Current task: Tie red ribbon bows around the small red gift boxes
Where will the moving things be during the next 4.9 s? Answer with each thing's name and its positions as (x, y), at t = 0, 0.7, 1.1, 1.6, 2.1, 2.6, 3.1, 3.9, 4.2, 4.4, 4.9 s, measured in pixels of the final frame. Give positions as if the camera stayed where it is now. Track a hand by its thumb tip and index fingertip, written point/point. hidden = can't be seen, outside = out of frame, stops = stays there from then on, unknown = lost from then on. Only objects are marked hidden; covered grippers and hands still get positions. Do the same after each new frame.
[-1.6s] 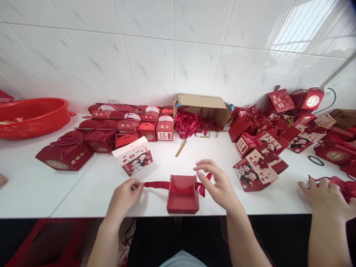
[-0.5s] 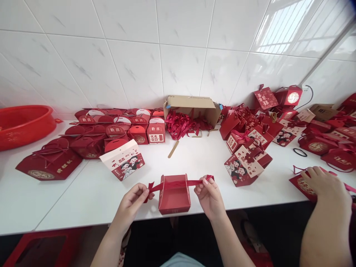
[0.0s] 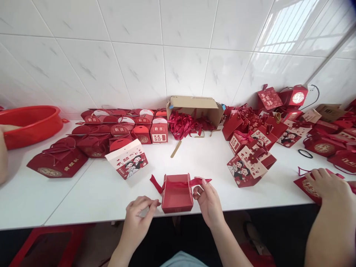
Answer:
red satin ribbon: (177, 184) (178, 182) (179, 181) (176, 184) (173, 188) (176, 149) (180, 157) (173, 160) (181, 162) (175, 164) (177, 181)
left hand: (157, 200)/(159, 205) (147, 182)/(146, 182) (133, 176)/(130, 174) (162, 150)/(157, 145) (155, 146)/(152, 142) (171, 158)/(169, 155) (175, 159)/(167, 151) (163, 153)/(167, 144) (167, 169)/(165, 143) (151, 170)/(150, 150) (136, 193)/(132, 177)
right hand: (203, 180)/(199, 182) (204, 178)/(203, 181) (220, 168)/(217, 167) (207, 141)/(198, 151) (204, 139)/(192, 150) (180, 147)/(185, 147) (184, 160)/(180, 164) (190, 160)/(176, 163) (197, 161)/(189, 162) (211, 164)/(205, 163) (231, 183)/(231, 181)

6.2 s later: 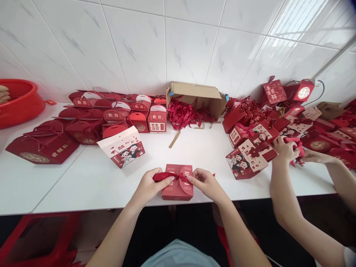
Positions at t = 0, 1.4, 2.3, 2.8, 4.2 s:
small red gift box: (178, 183) (185, 184) (178, 185) stops
red satin ribbon: (179, 176) (191, 174) (178, 177) (178, 176) (177, 174)
left hand: (174, 177)/(166, 181) (188, 174)/(187, 165) (171, 170)/(167, 174) (183, 168)/(179, 180) (171, 174)/(173, 177)
right hand: (187, 176)/(195, 181) (207, 176)/(203, 178) (185, 176)/(179, 180) (180, 178)/(174, 179) (178, 177)/(175, 180)

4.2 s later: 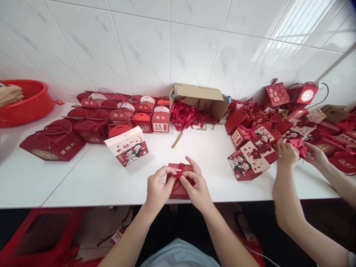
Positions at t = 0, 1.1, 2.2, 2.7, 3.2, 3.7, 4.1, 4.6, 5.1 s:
red satin ribbon: (179, 173) (182, 179) (177, 180) (178, 177) (177, 177) (180, 177) (182, 178) (183, 180) (183, 184)
left hand: (174, 173)/(176, 176) (176, 176)/(180, 177) (177, 173)/(173, 181) (179, 174)/(172, 178) (182, 172)/(179, 175) (182, 177)/(178, 174) (183, 175)/(179, 177) (184, 179)/(181, 179) (184, 179)/(179, 182)
right hand: (180, 176)/(178, 179) (188, 183)/(186, 179) (185, 184)/(173, 186) (191, 171)/(188, 172) (187, 172)/(183, 161) (190, 175)/(189, 164) (191, 170)/(190, 172) (191, 181)/(190, 175) (190, 174)/(191, 176)

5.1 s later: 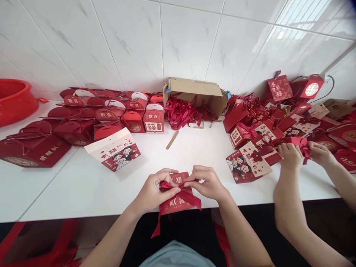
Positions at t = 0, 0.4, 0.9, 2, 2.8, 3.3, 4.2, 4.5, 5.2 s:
small red gift box: (177, 194) (173, 195) (210, 140) (222, 124) stops
red satin ribbon: (179, 188) (175, 191) (212, 132) (225, 117) stops
cartoon couple gift box with cream flap: (115, 151) (115, 151) (115, 151) (143, 174) (163, 165) (163, 165) (163, 165) (163, 165) (164, 161)
gold handle strap: (172, 139) (172, 139) (172, 139) (172, 139) (172, 139) (172, 139) (172, 139) (172, 139) (187, 135)
left hand: (178, 188)/(172, 192) (174, 188)/(168, 192) (151, 166)/(127, 149) (133, 178)/(133, 172) (155, 177)/(151, 166) (155, 173)/(149, 164) (158, 173)/(147, 163) (154, 175)/(144, 163) (166, 149)/(162, 131)
right hand: (185, 183)/(185, 185) (189, 184)/(185, 179) (210, 154)/(226, 139) (188, 150)/(190, 147) (178, 141)/(180, 134) (183, 161)/(183, 152) (190, 175)/(192, 167) (188, 157)/(185, 155) unknown

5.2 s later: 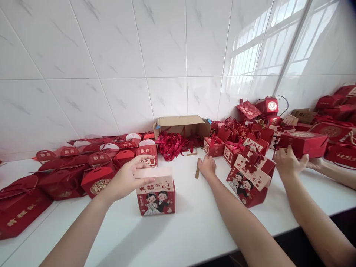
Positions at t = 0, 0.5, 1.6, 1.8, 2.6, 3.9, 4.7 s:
cartoon couple gift box with cream flap: (156, 191) (153, 171) (153, 171) (153, 171) (153, 171) (151, 149) (157, 155)
gold handle strap: (194, 160) (192, 155) (153, 180) (161, 178) (161, 182) (166, 153) (166, 162)
left hand: (157, 176)/(153, 160) (155, 144)/(152, 136) (160, 155)/(159, 157) (163, 160)/(160, 153) (158, 161)/(162, 161) (151, 144)/(145, 128) (158, 142)/(163, 146)

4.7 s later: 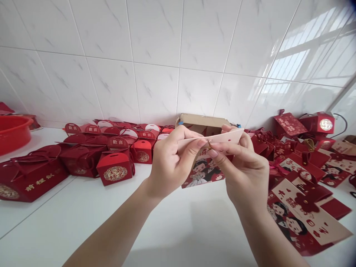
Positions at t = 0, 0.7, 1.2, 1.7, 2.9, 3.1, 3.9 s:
cartoon couple gift box with cream flap: (207, 159) (219, 158) (230, 154) (218, 163) (220, 159) (220, 158) (222, 165)
gold handle strap: (196, 165) (194, 177) (214, 139) (185, 179) (197, 181) (197, 186) (193, 159)
left hand: (204, 139)/(208, 146) (209, 153)/(211, 154) (193, 143)/(188, 147) (201, 153)/(206, 153) (209, 175)/(226, 171) (213, 177)/(229, 175) (208, 163)/(202, 139)
right hand: (211, 150)/(214, 146) (216, 150)/(241, 131) (238, 139)/(261, 134) (213, 171)/(233, 170) (220, 167)/(245, 168) (221, 169)/(248, 180) (216, 166)/(242, 171)

